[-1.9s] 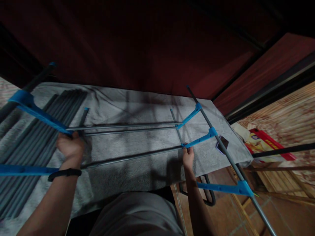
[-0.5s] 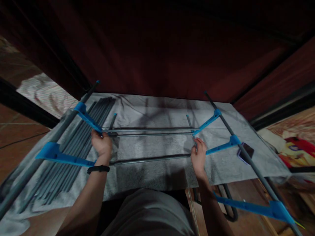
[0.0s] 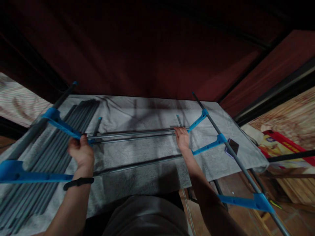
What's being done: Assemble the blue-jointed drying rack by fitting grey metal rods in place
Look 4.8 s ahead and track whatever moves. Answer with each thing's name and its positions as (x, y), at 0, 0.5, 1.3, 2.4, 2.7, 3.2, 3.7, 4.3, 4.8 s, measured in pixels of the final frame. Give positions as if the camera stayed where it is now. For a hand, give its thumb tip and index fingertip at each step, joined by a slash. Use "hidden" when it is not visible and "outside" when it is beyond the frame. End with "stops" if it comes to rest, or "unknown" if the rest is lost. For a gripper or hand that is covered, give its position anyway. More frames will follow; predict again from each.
grey metal rod: hidden hidden hidden hidden hidden hidden outside (140, 97) (159, 142)
left hand: (86, 137)/(85, 139) (85, 137)/(85, 138) (94, 148)/(89, 144) unknown
right hand: (176, 132)/(173, 129) (176, 133)/(173, 129) (188, 138)/(195, 134) (172, 154)/(168, 149) (173, 154)/(168, 150) (171, 154)/(167, 151) (172, 153)/(166, 151) (172, 153)/(166, 151) (174, 150)/(170, 145)

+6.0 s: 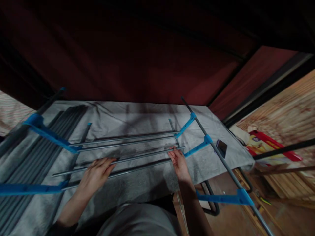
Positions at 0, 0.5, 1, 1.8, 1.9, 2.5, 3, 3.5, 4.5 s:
grey metal rod: (125, 159) (129, 157) (129, 153) (125, 146) (124, 147) (127, 155) (129, 155) (135, 154) (135, 154)
left hand: (114, 165)/(116, 161) (117, 164)/(117, 161) (119, 161)/(121, 157) (120, 152)/(120, 147) (118, 152)/(118, 148) (119, 160)/(120, 158) (118, 158)/(118, 157) (73, 144)/(46, 142) (69, 143)/(62, 139)
right hand: (174, 150)/(176, 151) (176, 143)/(178, 146) (174, 133)/(175, 133) (178, 130)/(180, 130) (183, 132)/(186, 131) (186, 131)/(188, 127) (183, 128)/(186, 126) stops

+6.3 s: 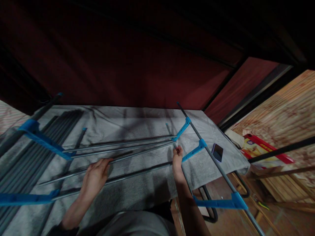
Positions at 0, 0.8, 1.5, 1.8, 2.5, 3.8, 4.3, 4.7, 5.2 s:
grey metal rod: (118, 158) (124, 153) (123, 149) (121, 147) (128, 145) (127, 132) (126, 130) (126, 128) (116, 125)
left hand: (109, 165)/(114, 161) (114, 162)/(120, 154) (115, 155)/(121, 148) (114, 153)/(121, 146) (115, 151)/(122, 144) (121, 137)/(127, 133) (122, 133)/(128, 130) (122, 134)/(130, 128) (113, 129)/(119, 123)
right hand: (174, 149)/(178, 148) (176, 133)/(178, 134) (177, 132)/(179, 133) (177, 131)/(178, 133) (176, 134)/(177, 134) (176, 132)/(177, 132) (176, 132)/(177, 131) (175, 131)/(176, 131) (175, 130)/(176, 130)

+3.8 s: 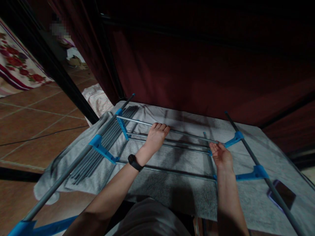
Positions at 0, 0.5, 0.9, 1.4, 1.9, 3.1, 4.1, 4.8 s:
grey metal rod: (168, 130) (168, 128) (168, 126) (162, 122) (160, 129) (163, 128) (172, 130) (176, 129)
left hand: (165, 132)/(170, 130) (167, 130)/(171, 129) (166, 130)/(172, 127) (161, 125)/(165, 121) (158, 131)/(159, 130) (163, 130)/(163, 125) (164, 130)/(165, 129) (166, 129)/(166, 129)
right hand: (217, 144)/(218, 143) (217, 144)/(219, 143) (217, 142)/(218, 142) (217, 141)/(218, 141) (220, 141)/(220, 142) (231, 139)/(232, 142) stops

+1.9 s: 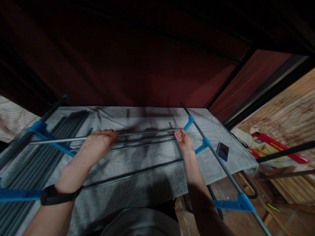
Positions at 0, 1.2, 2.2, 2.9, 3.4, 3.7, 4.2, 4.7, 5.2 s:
grey metal rod: (118, 134) (120, 132) (134, 132) (137, 129) (139, 128) (138, 128) (141, 126) stops
left hand: (115, 137)/(117, 136) (119, 135)/(120, 129) (122, 134)/(123, 133) (124, 132)/(125, 132) (122, 133)/(125, 131) (121, 133)/(124, 132) (103, 119)/(101, 113) (66, 125)/(59, 129) (64, 131)/(62, 127)
right hand: (180, 129)/(180, 130) (187, 125)/(188, 127) (187, 125)/(188, 124) (187, 125)/(188, 126) (177, 138)/(182, 131) (140, 137)/(133, 130) (131, 130)/(124, 125) stops

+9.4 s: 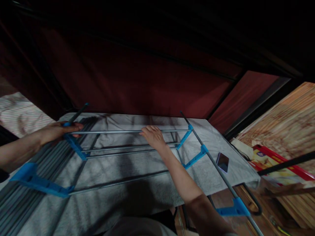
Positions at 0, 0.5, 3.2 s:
right hand: (140, 135)/(142, 134) (139, 135)/(142, 134) (143, 193)/(134, 195)

